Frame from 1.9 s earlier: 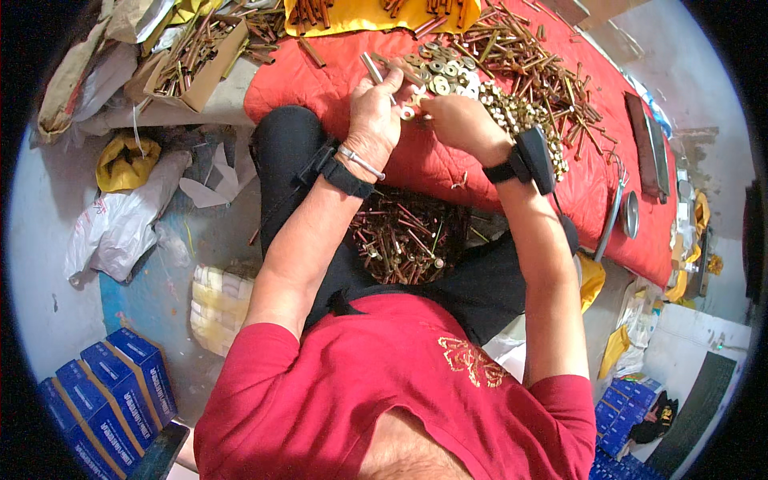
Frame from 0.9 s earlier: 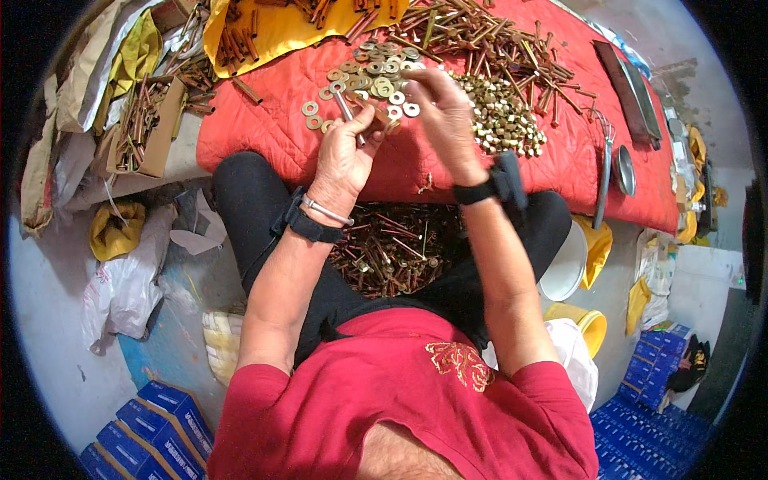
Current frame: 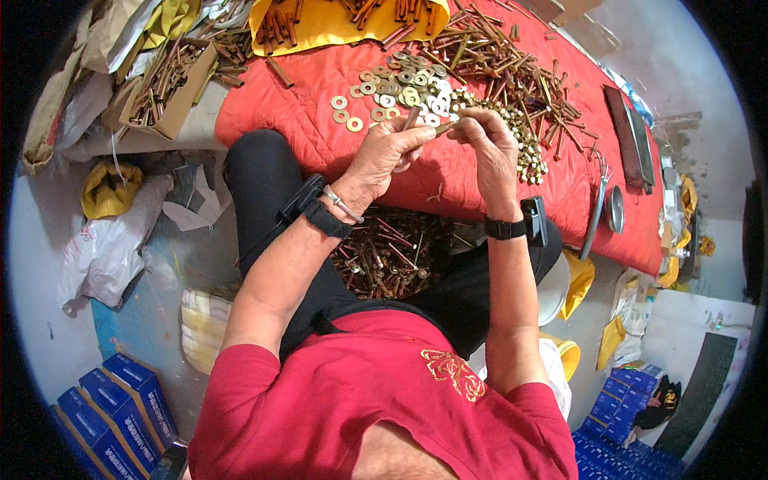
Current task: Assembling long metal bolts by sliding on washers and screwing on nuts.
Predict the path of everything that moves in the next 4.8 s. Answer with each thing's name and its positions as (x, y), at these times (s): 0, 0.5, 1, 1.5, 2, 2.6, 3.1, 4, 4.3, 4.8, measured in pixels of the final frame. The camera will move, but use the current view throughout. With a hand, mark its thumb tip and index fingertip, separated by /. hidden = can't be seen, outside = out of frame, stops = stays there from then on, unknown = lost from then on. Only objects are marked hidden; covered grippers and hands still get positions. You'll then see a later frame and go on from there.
long bolt with sleeve: (432, 132) (435, 141) (435, 138) (433, 138) (428, 143) (431, 149) hidden hidden hidden hidden
long bolt: hidden hidden hidden hidden hidden hidden (483, 46) (376, 94) (379, 103) (408, 112)
brass hex nut: (460, 122) (459, 135) (461, 131) (458, 133) (449, 137) (452, 147) hidden hidden hidden hidden
flat metal washer: hidden hidden hidden hidden hidden hidden (435, 121) (434, 122) (447, 143) (450, 145)
left hand: (430, 131)/(428, 135) (434, 138)/(433, 139) (432, 135)/(431, 132) (433, 133)/(433, 130) (427, 139)/(429, 136) (427, 139)/(425, 146) (419, 127)/(421, 118) (377, 87)/(388, 97) (387, 96)/(395, 99) (398, 102)/(409, 99)
right hand: (466, 121)/(460, 114) (461, 125)/(456, 137) (459, 125)/(461, 101) (456, 125)/(459, 100) (452, 126)/(454, 109) (450, 127)/(446, 116) (473, 58)/(479, 52) (451, 133)/(449, 125) (462, 150)/(464, 155) (452, 146)/(450, 140)

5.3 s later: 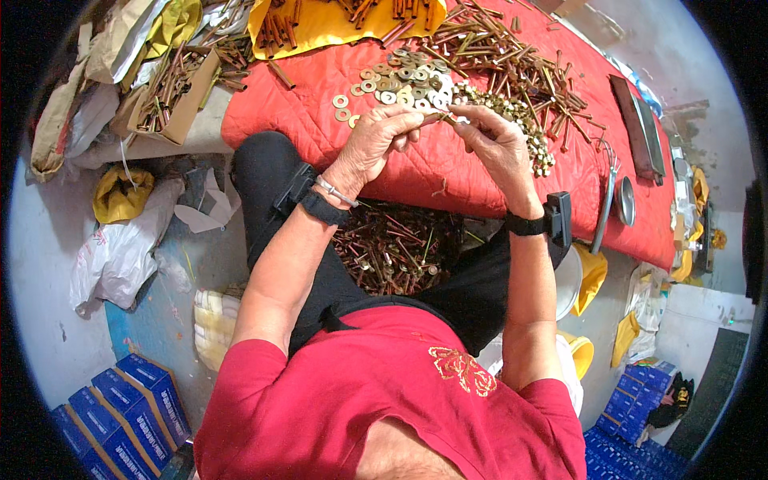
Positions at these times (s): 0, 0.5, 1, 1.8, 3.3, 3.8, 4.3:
long bolt: (430, 118) (394, 114) (393, 120) (389, 117) (438, 136) (439, 135) (445, 143)
flat metal washer: (455, 120) (427, 119) (430, 130) (383, 145) hidden hidden hidden
brass hex nut: hidden hidden hidden (480, 125) (461, 127) (462, 129) (466, 140)
left hand: (417, 117)/(428, 118) (389, 103)/(388, 100) (398, 111)/(395, 110) (385, 100)/(407, 108) (433, 130)/(433, 140) (435, 132)/(434, 143) (442, 138)/(438, 151)
right hand: (458, 125)/(452, 111) (430, 129)/(429, 120) (434, 141)/(431, 130) (483, 133)/(481, 128) (458, 133)/(455, 115) (464, 126)/(467, 131) (467, 134)/(467, 139)

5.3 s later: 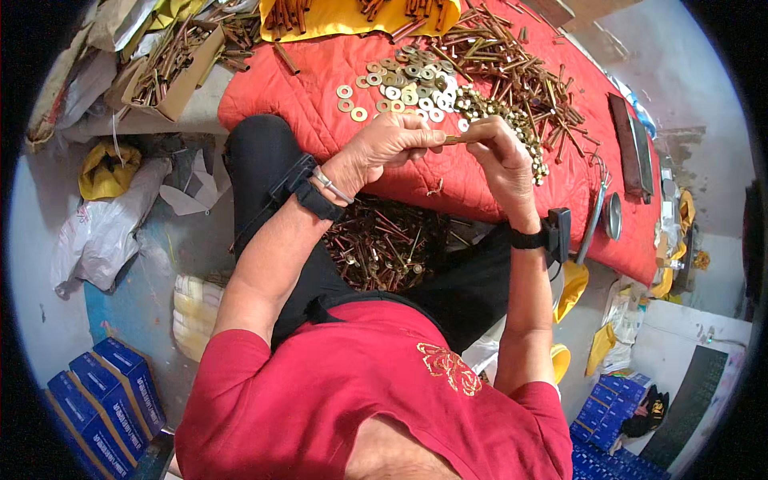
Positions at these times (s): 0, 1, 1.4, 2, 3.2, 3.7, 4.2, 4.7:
left hand: (442, 140)/(436, 147) (442, 136)/(435, 135) (438, 140)/(434, 141) (448, 152)/(445, 150) (429, 130)/(421, 138) (433, 135)/(426, 138) (435, 135)/(428, 140) (432, 129)/(423, 135)
right hand: (470, 146)/(471, 137) (469, 138)/(468, 130) (466, 142)/(470, 135) (475, 145)/(473, 155) (454, 145)/(462, 128) (453, 144)/(468, 103) (459, 145)/(467, 117) (458, 143)/(467, 132)

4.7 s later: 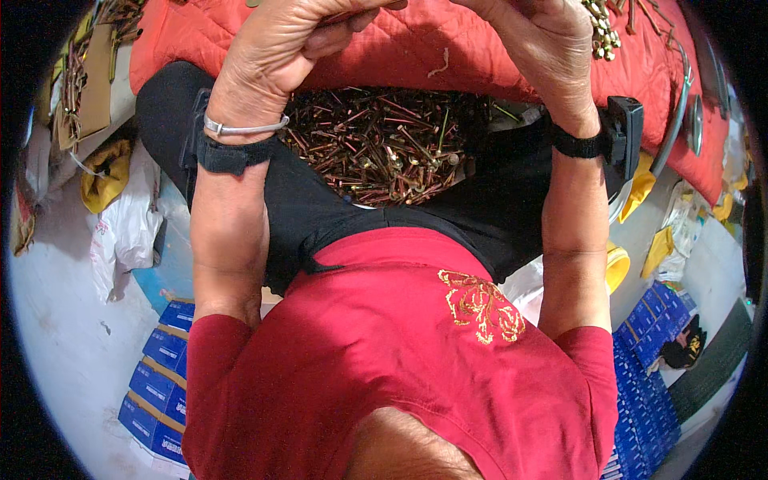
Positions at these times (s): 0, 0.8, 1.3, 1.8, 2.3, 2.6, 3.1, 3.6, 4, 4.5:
long bolt: outside outside outside outside outside outside outside outside outside (387, 98)
left hand: outside (404, 10)/(403, 3) outside outside outside outside outside/(394, 7) outside outside (400, 135)/(389, 79)
right hand: outside outside/(471, 3) outside outside outside outside outside outside outside (407, 67)/(402, 64)

